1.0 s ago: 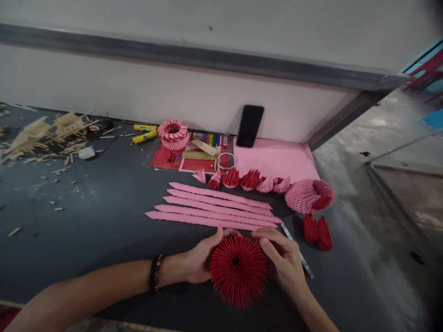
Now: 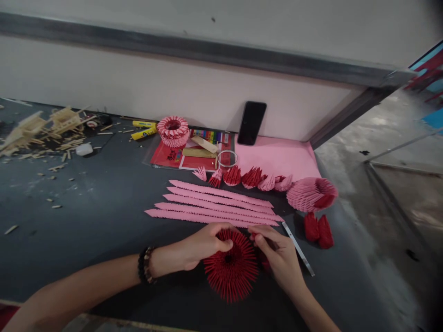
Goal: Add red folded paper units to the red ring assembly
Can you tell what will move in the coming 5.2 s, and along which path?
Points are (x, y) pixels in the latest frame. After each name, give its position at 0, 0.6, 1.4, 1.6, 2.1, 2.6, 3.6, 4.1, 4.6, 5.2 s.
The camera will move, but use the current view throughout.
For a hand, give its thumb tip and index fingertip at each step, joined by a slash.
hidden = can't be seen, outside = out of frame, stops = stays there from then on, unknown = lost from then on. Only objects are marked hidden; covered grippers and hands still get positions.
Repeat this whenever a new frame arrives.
left hand: (241, 246)/(246, 237) (247, 249)/(249, 245) (247, 254)/(249, 243) (248, 253)/(250, 244) (241, 249)/(245, 242) (241, 249)/(250, 243) (240, 253)/(248, 245) (242, 251)/(246, 244) (242, 253)/(244, 244) (238, 251)/(246, 245)
right hand: (254, 236)/(248, 228) (253, 235)/(249, 232) (249, 235)/(245, 234) (249, 235)/(245, 234) (250, 237)/(249, 227) (257, 235)/(255, 233) (254, 235)/(253, 237) (250, 241)/(249, 228) (248, 240)/(247, 235) (247, 239)/(246, 235)

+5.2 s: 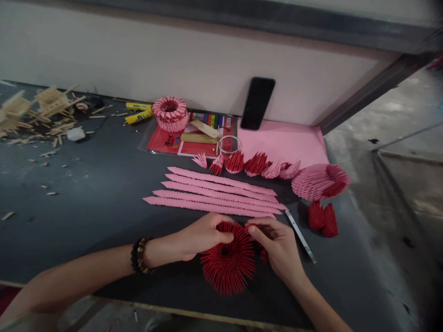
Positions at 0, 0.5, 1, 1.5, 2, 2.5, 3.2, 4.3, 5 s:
red paper ring assembly: (228, 259) (227, 260) (228, 260) (228, 260) (235, 249) (238, 239) (236, 239) (236, 239) (235, 263)
left hand: (240, 240)/(248, 234) (238, 241)/(247, 233) (237, 241)/(246, 229) (236, 239)/(245, 227) (243, 238)/(247, 220) (239, 235)/(239, 210) (234, 235)/(234, 212) (235, 232)/(233, 213) (243, 243)/(250, 233)
right hand: (248, 228)/(248, 224) (248, 229)/(247, 226) (247, 231)/(245, 228) (244, 234)/(243, 231) (254, 229)/(254, 227) (262, 225)/(262, 223) (257, 225)/(258, 223) (259, 224)/(256, 222) (252, 231)/(247, 228)

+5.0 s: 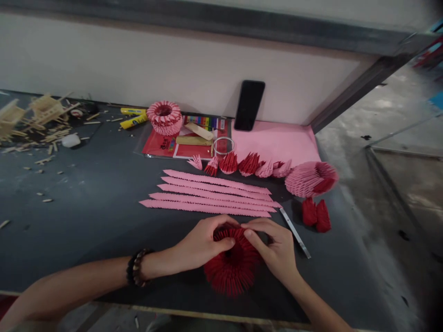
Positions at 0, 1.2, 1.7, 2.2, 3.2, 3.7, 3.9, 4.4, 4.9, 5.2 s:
left hand: (237, 241)/(245, 231) (241, 231)/(242, 230) (239, 238)/(239, 234) (239, 240)/(238, 240) unknown
right hand: (246, 230)/(241, 227) (255, 221)/(249, 221) (247, 222)/(240, 224) (239, 226)/(238, 233) (244, 222)/(241, 228) (241, 226)/(240, 234) (240, 226)/(240, 234) stops

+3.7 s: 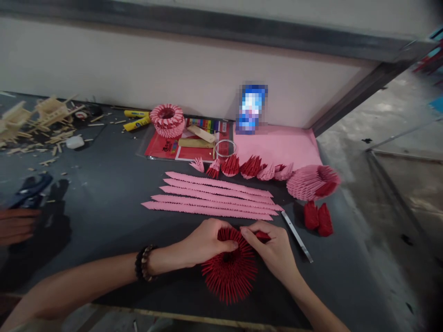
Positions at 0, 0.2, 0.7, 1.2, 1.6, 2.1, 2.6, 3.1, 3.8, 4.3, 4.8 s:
red folded paper unit: (262, 236) (261, 236) (261, 238) (260, 237) (260, 237) hidden hidden hidden hidden hidden (281, 119)
left hand: (242, 247)/(242, 244) (241, 246)/(241, 244) (242, 245)/(244, 241) (242, 244)/(244, 241) (242, 245)/(245, 240) (245, 245)/(244, 236) stops

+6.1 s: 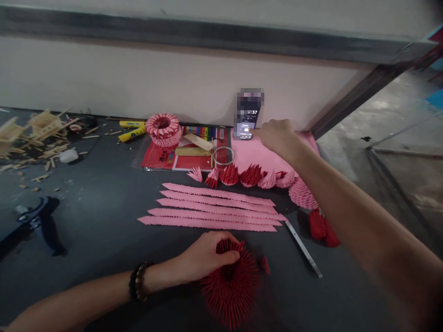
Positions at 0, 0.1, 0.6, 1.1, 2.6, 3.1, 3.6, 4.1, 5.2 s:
red paper ring assembly: (230, 282) (230, 281) (231, 283) (231, 276) (230, 272) stops
left hand: (244, 256)/(243, 251) (243, 256)/(243, 250) (245, 255)/(243, 250) (242, 246)/(244, 244) (240, 245)/(242, 236) (242, 245)/(242, 236) (239, 241)/(240, 236) stops
right hand: (253, 134)/(254, 137) (251, 133)/(254, 136) (288, 132)/(272, 118) (268, 239)/(261, 228) (256, 232)/(251, 230) (255, 239)/(250, 229) (276, 125)/(258, 112) (269, 120)/(258, 110) (266, 118)/(255, 109)

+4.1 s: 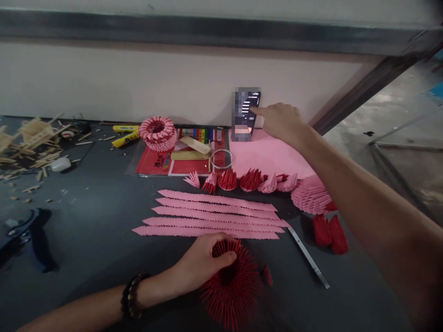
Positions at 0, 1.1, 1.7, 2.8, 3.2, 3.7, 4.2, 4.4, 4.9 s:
red folded paper unit: hidden hidden hidden hidden hidden hidden (259, 205) (263, 239) (255, 247)
right hand: (268, 120)/(257, 110) (266, 118)/(254, 109) (259, 116)/(253, 111) (260, 114)/(263, 114) (266, 118)/(265, 116) (273, 110)/(274, 110) (268, 211)/(254, 191) (262, 243)/(264, 229) (254, 248)/(254, 243)

